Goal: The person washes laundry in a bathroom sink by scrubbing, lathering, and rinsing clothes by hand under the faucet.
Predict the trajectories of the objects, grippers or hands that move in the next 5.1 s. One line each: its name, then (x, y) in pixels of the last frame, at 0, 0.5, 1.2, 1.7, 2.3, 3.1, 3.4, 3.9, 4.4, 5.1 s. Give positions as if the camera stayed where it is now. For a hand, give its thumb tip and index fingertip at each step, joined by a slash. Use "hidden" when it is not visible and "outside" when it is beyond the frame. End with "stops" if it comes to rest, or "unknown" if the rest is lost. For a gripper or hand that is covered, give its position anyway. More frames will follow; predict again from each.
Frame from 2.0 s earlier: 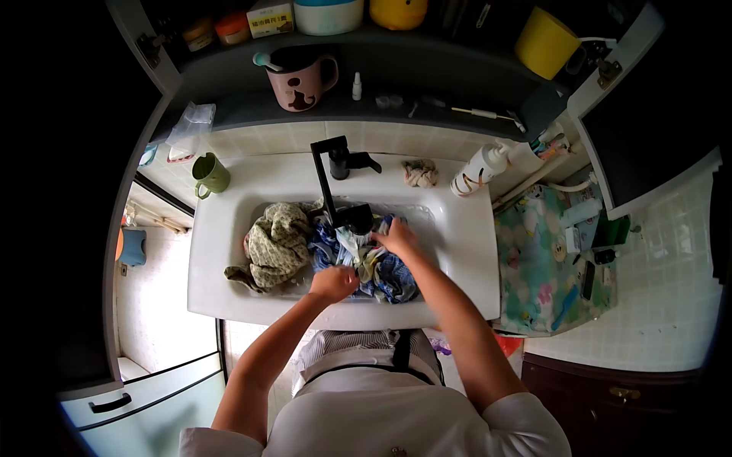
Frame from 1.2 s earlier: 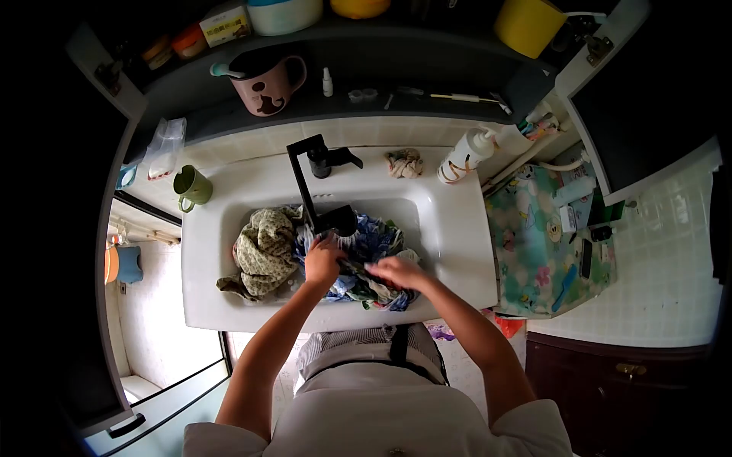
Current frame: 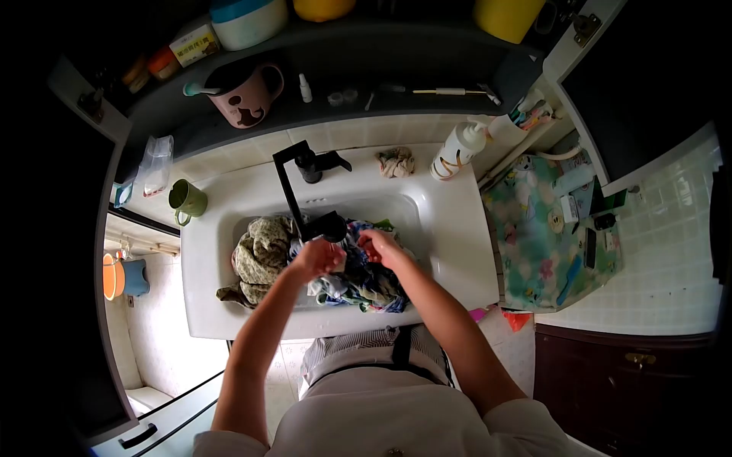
blue and white patterned garment: (360, 267) (358, 263) (354, 252) (356, 248) (356, 242) (358, 235) (356, 233) (357, 236) (360, 238) (351, 253)
left hand: (331, 243)/(337, 255) (341, 241)/(345, 245) (325, 239)/(332, 244) (353, 252)/(348, 260) (339, 252)/(340, 262) (354, 279)/(349, 293) (377, 264)/(377, 275) (390, 256)/(393, 264) (398, 278)/(388, 273) (332, 274)/(326, 280)
right hand: (363, 232)/(363, 245) (360, 235)/(363, 242) (376, 228)/(378, 238) (353, 264)/(362, 269) (366, 277)/(374, 289) (360, 271)/(367, 277) (393, 242)/(391, 252) (385, 228)/(381, 241) (404, 262)/(411, 264) (373, 238)/(377, 249)

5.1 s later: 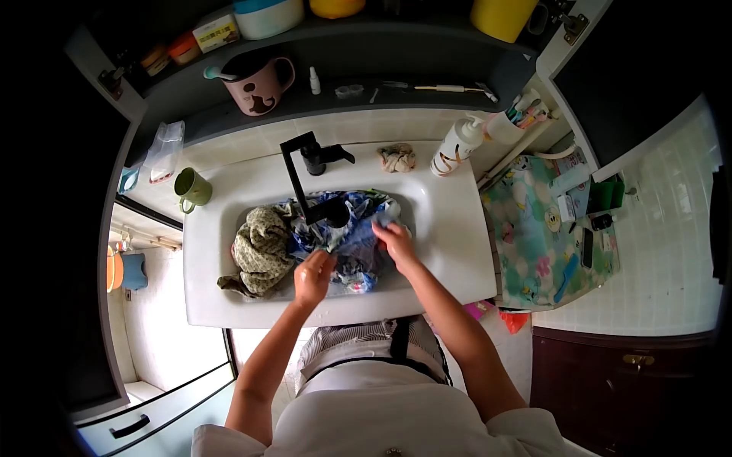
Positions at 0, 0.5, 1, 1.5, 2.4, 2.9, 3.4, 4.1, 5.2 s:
left hand: (334, 259)/(327, 265) (297, 258)/(293, 265) (334, 231)/(335, 244) (336, 232)/(337, 233) (318, 222)/(318, 219) (387, 268)/(393, 251) (328, 230)/(334, 245) (346, 234)/(349, 242) (329, 235)/(328, 226)
right hand: (374, 226)/(378, 237) (361, 227)/(359, 230) (346, 223)/(348, 230) (344, 217)/(344, 224) (360, 225)/(357, 234) (350, 252)/(363, 216) (380, 217)/(370, 224) (370, 220)/(364, 228) (358, 222)/(376, 227)

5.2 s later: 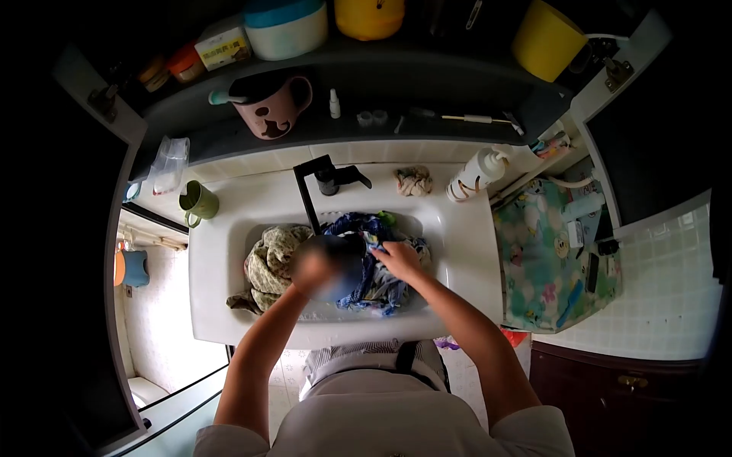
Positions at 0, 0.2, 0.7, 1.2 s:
blue and white patterned garment: (368, 263) (372, 273) (368, 291) (364, 282)
left hand: (342, 263)/(341, 252) (347, 291)/(342, 283) (348, 323)/(343, 316) (359, 292)/(359, 308)
right hand: (373, 251)/(391, 257) (374, 293)/(390, 294) (363, 276)/(375, 291) (372, 306)/(382, 320)

